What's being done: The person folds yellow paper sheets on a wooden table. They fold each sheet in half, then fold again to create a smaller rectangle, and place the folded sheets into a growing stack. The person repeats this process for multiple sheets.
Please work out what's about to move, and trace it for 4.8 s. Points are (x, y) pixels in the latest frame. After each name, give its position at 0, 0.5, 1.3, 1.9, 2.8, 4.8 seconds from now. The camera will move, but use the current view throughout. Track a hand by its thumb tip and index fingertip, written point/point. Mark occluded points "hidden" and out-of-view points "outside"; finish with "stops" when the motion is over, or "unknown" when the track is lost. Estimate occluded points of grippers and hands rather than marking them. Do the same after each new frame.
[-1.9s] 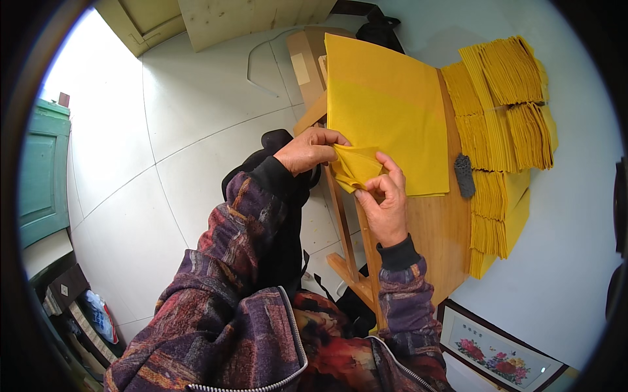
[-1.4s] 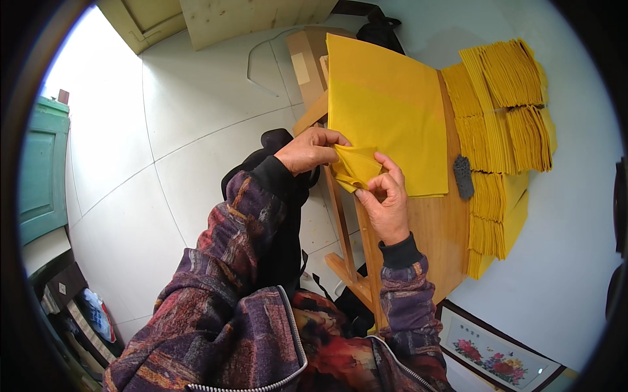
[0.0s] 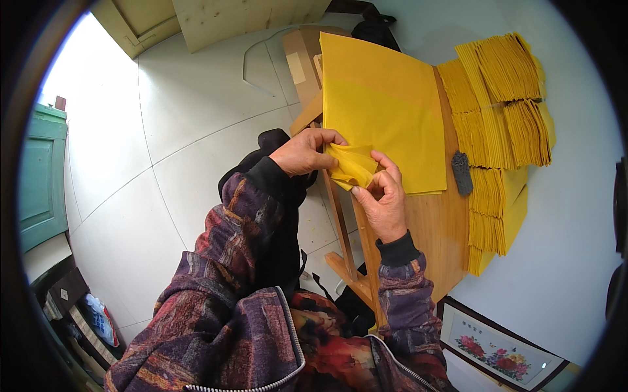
left hand: (338, 165)/(347, 152) (338, 164)/(347, 152) (338, 164)/(348, 153) (337, 158)/(338, 155) (347, 156)/(347, 156) (347, 154)/(350, 156)
right hand: (356, 191)/(370, 190) (355, 191)/(369, 189) (357, 188)/(371, 189) (390, 177)/(395, 173) (362, 218)/(364, 206) (360, 194)/(363, 187)

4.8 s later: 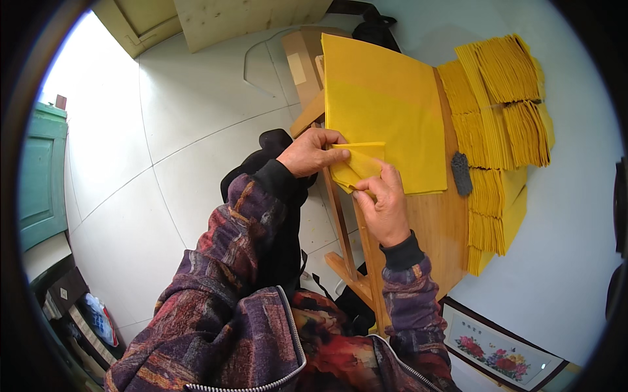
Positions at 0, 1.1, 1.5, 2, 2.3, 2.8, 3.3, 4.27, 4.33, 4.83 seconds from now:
left hand: (348, 154)/(350, 156) (349, 153)/(349, 156) (349, 152)/(349, 155) (349, 152)/(351, 154) (348, 152)/(349, 155) (348, 151)/(349, 156) (349, 156)/(349, 155) (340, 153)/(338, 155) (340, 155)/(338, 156) (348, 154)/(347, 154)
right hand: (360, 194)/(363, 187) (360, 200)/(368, 191) (358, 198)/(360, 190) (360, 192)/(364, 189) (361, 192)/(365, 190) (370, 183)/(373, 187) (378, 185)/(383, 180) (456, 184)/(462, 178) (455, 186)/(462, 179) (381, 212)/(385, 206)

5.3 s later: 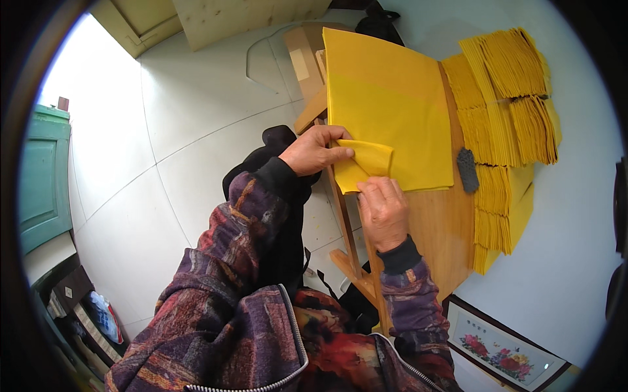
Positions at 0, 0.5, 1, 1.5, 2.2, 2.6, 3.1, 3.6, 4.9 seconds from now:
right hand: (365, 194)/(365, 186) (365, 189)/(372, 187) (372, 181)/(376, 185) (382, 171)/(386, 176) (362, 195)/(363, 187) (368, 188)/(371, 186) (370, 185)/(379, 184) (369, 187)/(367, 177) (361, 185)/(375, 184)

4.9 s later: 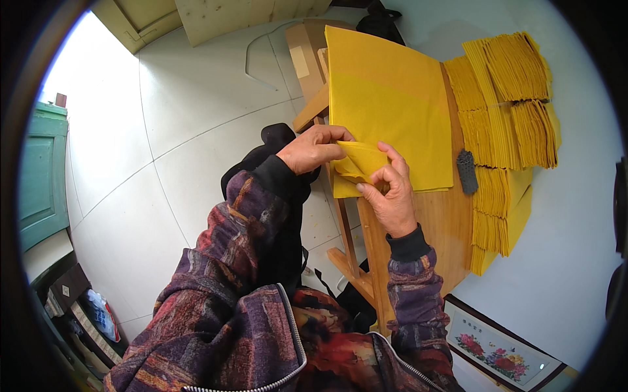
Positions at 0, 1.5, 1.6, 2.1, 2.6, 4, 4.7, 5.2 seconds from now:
left hand: (342, 155)/(355, 151) (352, 152)/(352, 153) (353, 152)/(352, 153) (352, 158)/(354, 152) (349, 155)/(359, 134) (355, 150)/(360, 147) (339, 155)/(355, 148) (345, 159)/(355, 152)
right hand: (361, 186)/(375, 185) (360, 200)/(368, 192) (367, 196)/(379, 185) (372, 175)/(383, 166) (376, 168)/(388, 149) (360, 196)/(359, 185) (366, 191)/(372, 190) (368, 191)/(373, 189)

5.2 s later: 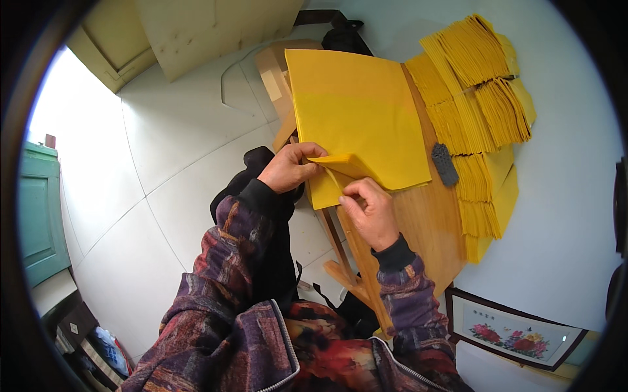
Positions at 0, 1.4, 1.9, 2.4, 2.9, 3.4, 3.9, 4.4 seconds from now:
bunch of yellow paper sheets: (359, 121) (366, 119) (371, 127) (388, 132) (409, 223) (409, 253) (411, 260) (410, 259)
left hand: (319, 172)/(328, 164) (310, 178)/(309, 123) (311, 180)/(313, 167) (340, 198)/(343, 175) (344, 184)/(356, 151) (328, 150)/(337, 120) (325, 260)/(366, 249) (342, 255)/(361, 248)
right hand: (345, 198)/(349, 196) (358, 187)/(360, 182) (363, 186)/(365, 178) (390, 192)/(389, 190) (399, 293)/(399, 287) (399, 316)/(401, 312) (397, 333)/(401, 326) (372, 317)/(384, 311)

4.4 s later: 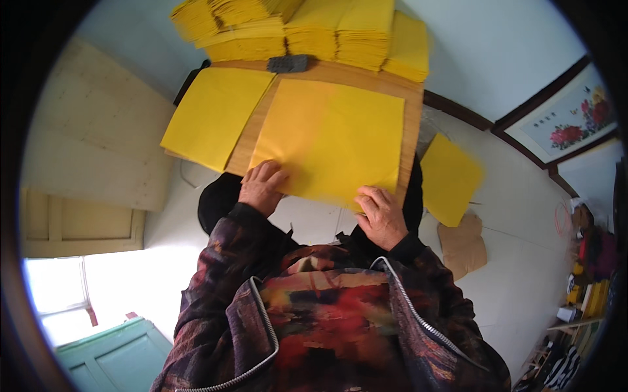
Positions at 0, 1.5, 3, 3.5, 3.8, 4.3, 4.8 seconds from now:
left hand: (284, 192)/(287, 174) (264, 157)/(258, 144) (304, 199)/(301, 176) (312, 201)/(304, 186) (310, 197)/(306, 181) (320, 201)/(316, 185) (308, 201)/(306, 185)
right hand: (361, 215)/(360, 200) (398, 185)/(402, 174) (357, 187)/(351, 187) (333, 204)/(334, 190) (327, 199)/(337, 192) (327, 199)/(332, 182) (333, 192)/(335, 184)

